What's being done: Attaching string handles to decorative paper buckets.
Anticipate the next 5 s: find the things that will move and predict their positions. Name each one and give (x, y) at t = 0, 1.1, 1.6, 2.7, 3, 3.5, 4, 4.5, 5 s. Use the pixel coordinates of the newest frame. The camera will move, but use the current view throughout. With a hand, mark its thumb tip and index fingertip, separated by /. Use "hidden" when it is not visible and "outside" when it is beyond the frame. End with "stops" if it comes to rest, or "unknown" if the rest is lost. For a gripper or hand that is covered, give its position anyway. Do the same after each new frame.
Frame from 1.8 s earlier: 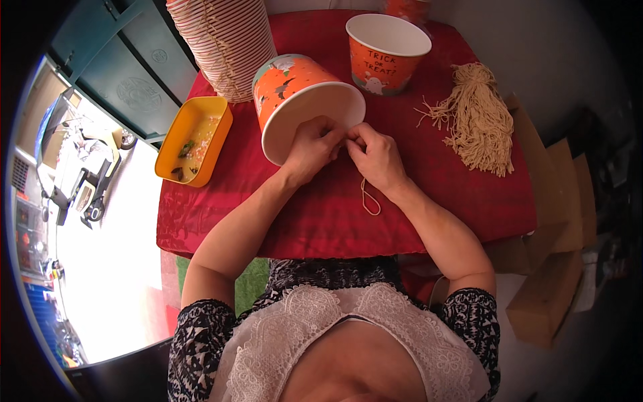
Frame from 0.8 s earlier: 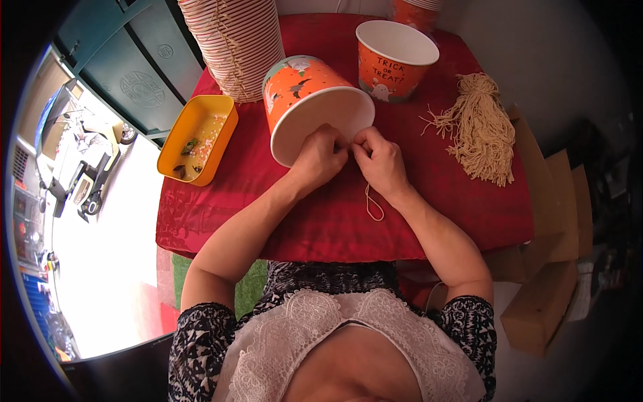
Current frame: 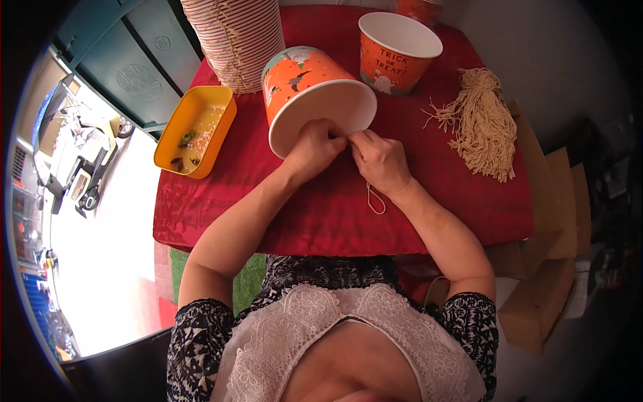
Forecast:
orange Halloween paper bucket: (315, 100) (314, 98) (309, 100) (327, 127) (340, 169) (335, 133) (329, 139) stops
piece of beige twine: (372, 199) (369, 197) (367, 196) (393, 162) (399, 148) (410, 118) (413, 180) (422, 169) (368, 165)
left hand: (342, 142)/(341, 141) (343, 142)/(340, 139) (335, 139)/(334, 141) (339, 213)/(364, 199) (309, 189)/(362, 183) (295, 146)/(298, 140) (278, 167)/(288, 150) (384, 242)/(380, 209) (368, 236)/(358, 231)
right hand: (357, 144)/(355, 140) (353, 140)/(352, 141) (361, 147)/(360, 147) (384, 97)/(390, 100) (369, 98)/(373, 100) (447, 138)/(450, 142) (450, 211)/(441, 224) (468, 186)/(446, 210) (399, 216)/(407, 195)

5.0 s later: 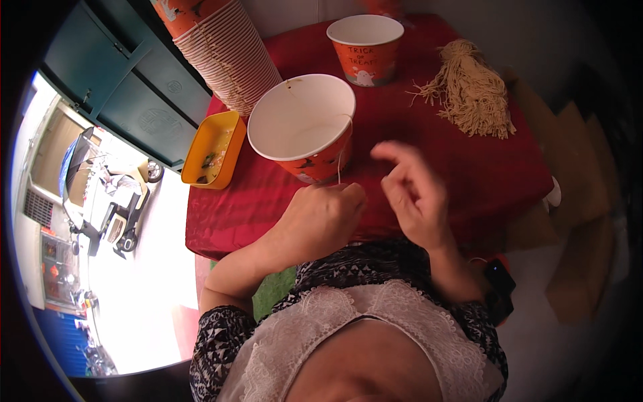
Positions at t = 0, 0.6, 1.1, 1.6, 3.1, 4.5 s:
piece of beige twine: (347, 141) (355, 139) (355, 132) (354, 125) (348, 120) (343, 118)
left hand: (362, 205)/(352, 202) (328, 205)/(323, 201) (284, 167)/(279, 152) (291, 170)/(283, 157) (308, 147)/(323, 140) (307, 131)/(310, 139)
right hand: (384, 178)/(382, 154) (353, 210)/(358, 204) (345, 185)/(360, 188) (335, 177)/(348, 182) (327, 169)/(333, 168) (339, 166)/(343, 153)

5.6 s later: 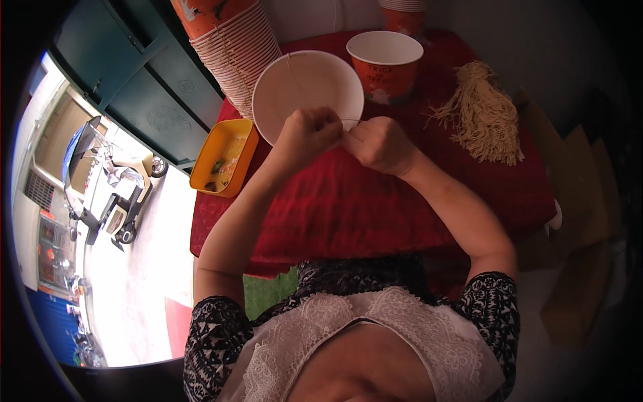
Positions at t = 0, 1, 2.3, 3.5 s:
orange Halloween paper bucket: (307, 97) (321, 118) (324, 117) (314, 120)
piece of beige twine: (347, 120) hidden (334, 138) (319, 142)
left hand: (337, 128)/(335, 132) (356, 163)/(357, 152) (346, 148)/(352, 134) (349, 152)/(351, 138)
right hand: (348, 137)/(355, 141) (352, 155)/(343, 147) (358, 148)/(357, 146) (358, 145)/(355, 140)

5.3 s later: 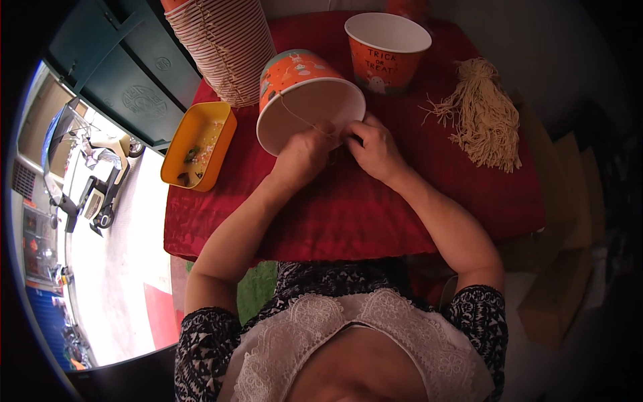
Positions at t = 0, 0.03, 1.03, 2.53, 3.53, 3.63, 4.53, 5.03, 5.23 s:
left hand: (333, 140)/(328, 136) (333, 140)/(328, 136) (322, 133)/(318, 132) (323, 139)/(326, 130) (330, 148)/(329, 142) (328, 147)/(328, 141) (329, 142)/(325, 135) (333, 140)/(329, 133) (327, 142)/(327, 141)

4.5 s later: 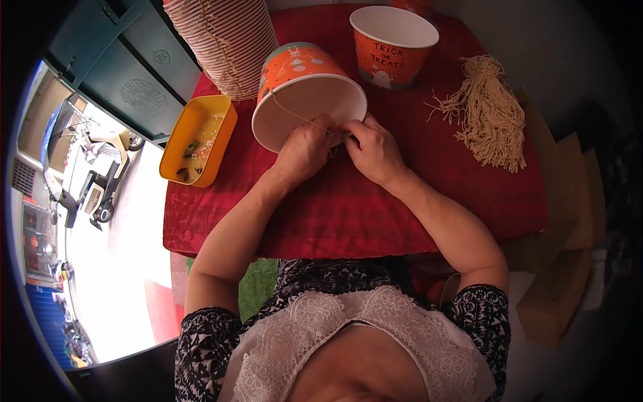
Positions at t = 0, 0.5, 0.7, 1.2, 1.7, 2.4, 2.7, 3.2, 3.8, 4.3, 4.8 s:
piece of beige twine: (302, 118) (304, 118) (302, 116) (285, 117) (294, 117) (303, 110) (305, 110) (304, 106) (310, 101) (310, 106) (308, 110)
left hand: (332, 136)/(329, 129) (336, 135)/(333, 128) (331, 137)/(330, 136) (323, 133)/(323, 132) (322, 133)/(324, 134) (331, 129)/(335, 136) (326, 121)/(333, 132) (332, 122)/(333, 134) (334, 138)/(331, 134) (333, 139)/(335, 133) (337, 135)/(337, 133)
right hand: (345, 136)/(345, 129) (345, 135)/(345, 129) (345, 136)/(345, 132) (345, 144)/(345, 144) (351, 145)/(351, 147) (353, 143)/(352, 146) (352, 144)/(347, 140) (355, 144)/(351, 146) (351, 138)/(349, 136) (347, 137)/(346, 134) (371, 122)/(362, 118)

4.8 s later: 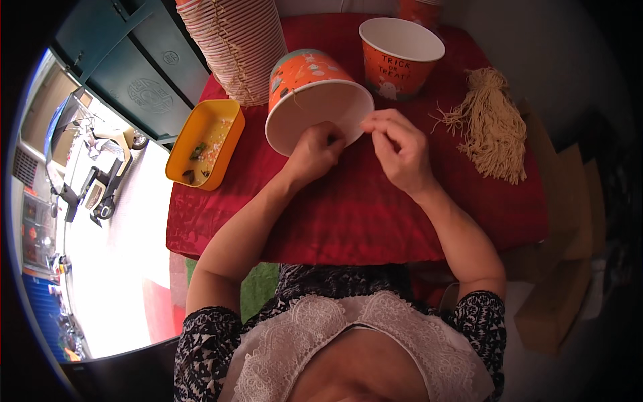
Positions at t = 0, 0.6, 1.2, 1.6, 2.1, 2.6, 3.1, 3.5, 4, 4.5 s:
piece of beige twine: (315, 119) (314, 166) (331, 166) (329, 163) (326, 155) (330, 153) (329, 147) stops
left hand: (343, 144)/(342, 142) (347, 139)/(344, 143) (358, 135)/(358, 139) (357, 138)/(355, 141) (353, 137)/(352, 138) (349, 136)/(354, 140) (346, 144)/(346, 139) (346, 147)/(345, 142) (344, 147)/(343, 143) (344, 145)/(340, 143)
right hand: (376, 132)/(368, 128) (366, 139)/(369, 138) (364, 145)/(365, 128) (369, 141)/(364, 131) (358, 144)/(363, 138) (357, 142)/(361, 141) (359, 139)/(361, 141) (359, 140)/(362, 138) (357, 144)/(360, 145) (357, 144)/(355, 144)

